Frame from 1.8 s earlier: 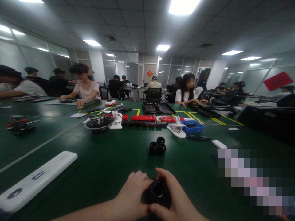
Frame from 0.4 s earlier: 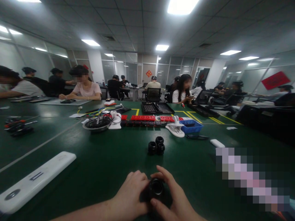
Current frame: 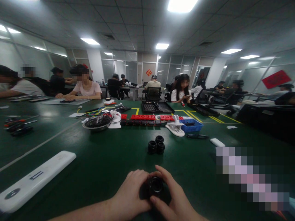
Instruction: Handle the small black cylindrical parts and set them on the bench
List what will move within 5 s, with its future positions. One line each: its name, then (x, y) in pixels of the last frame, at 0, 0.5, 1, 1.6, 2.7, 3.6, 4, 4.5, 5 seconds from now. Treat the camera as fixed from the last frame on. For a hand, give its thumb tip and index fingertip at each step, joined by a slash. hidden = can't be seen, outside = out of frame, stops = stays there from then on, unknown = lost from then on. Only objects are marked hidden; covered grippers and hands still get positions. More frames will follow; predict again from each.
left hand: (153, 203)/(152, 185) (156, 204)/(153, 189) stops
right hand: (157, 198)/(155, 168) (156, 204)/(153, 167) (159, 201)/(155, 167) (160, 202)/(155, 164) (161, 201)/(154, 169) (156, 198)/(154, 169) (158, 200)/(154, 168) (161, 199)/(154, 169) (157, 198)/(154, 169)

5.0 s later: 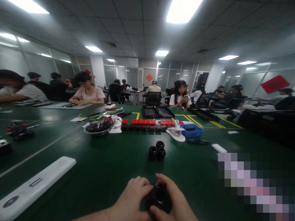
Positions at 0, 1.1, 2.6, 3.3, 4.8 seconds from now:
right hand: (157, 208)/(154, 176) (155, 209)/(151, 185) (159, 209)/(151, 185) (160, 210)/(151, 182) (161, 208)/(148, 188)

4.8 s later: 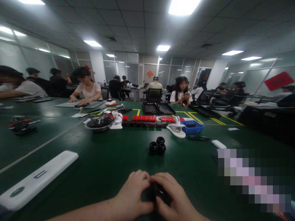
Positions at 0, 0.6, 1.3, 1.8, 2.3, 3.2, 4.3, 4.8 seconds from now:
right hand: (161, 199)/(149, 181) (155, 200)/(152, 179) (156, 197)/(153, 184) (158, 200)/(151, 178) (156, 197)/(152, 185) (159, 200)/(152, 174) (160, 200)/(152, 178) (157, 199)/(151, 179)

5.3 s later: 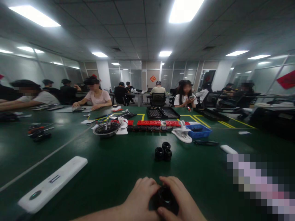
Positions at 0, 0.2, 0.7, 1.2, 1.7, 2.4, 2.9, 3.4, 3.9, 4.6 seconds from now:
black cylindrical housing: (161, 200) (161, 195) (160, 195) (157, 197) (159, 192) (160, 179) (159, 181) (159, 183) (161, 179) (155, 182)
black ring cap: (165, 196) (165, 191) (163, 193) (165, 192) (163, 190) (163, 176) (162, 177) (165, 180) stops
left hand: (160, 216)/(158, 198) (157, 212)/(160, 199) (161, 209)/(159, 197) (160, 210)/(157, 198) (161, 205)/(157, 193) (161, 188)/(158, 180) (161, 192)/(157, 182) (163, 196)/(158, 183) (161, 193)/(159, 184) (157, 190)/(159, 182)
right hand: (161, 209)/(157, 178) (165, 207)/(158, 178) (162, 203)/(158, 181) (164, 205)/(163, 182) (160, 199)/(158, 178) (162, 185)/(161, 161) (164, 188)/(160, 163) (165, 183)/(162, 165) (163, 184)/(162, 166) (161, 188)/(154, 175)

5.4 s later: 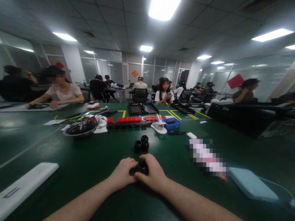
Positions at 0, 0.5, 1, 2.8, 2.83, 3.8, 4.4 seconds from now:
black cylindrical housing: (140, 169) (139, 168) hidden (64, 172) stops
black ring cap: (142, 166) (149, 157) (145, 163) hidden hidden hidden hidden
black cylindrical part: (145, 139) (145, 139) (145, 139) (145, 139) (145, 139) hidden (159, 153)
right hand: (138, 174)/(139, 157) (148, 161)/(147, 151) (145, 168)/(142, 158) (143, 167)/(141, 167) (143, 167)/(141, 167) unknown

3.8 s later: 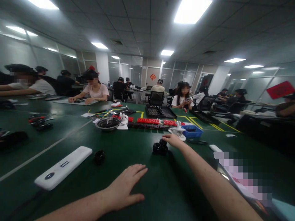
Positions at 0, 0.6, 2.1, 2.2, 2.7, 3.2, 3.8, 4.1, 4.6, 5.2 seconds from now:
black cylindrical part: hidden (178, 160) (160, 180) stops
left hand: (141, 204)/(149, 173) (143, 195)/(149, 174) (160, 194)/(159, 181) stops

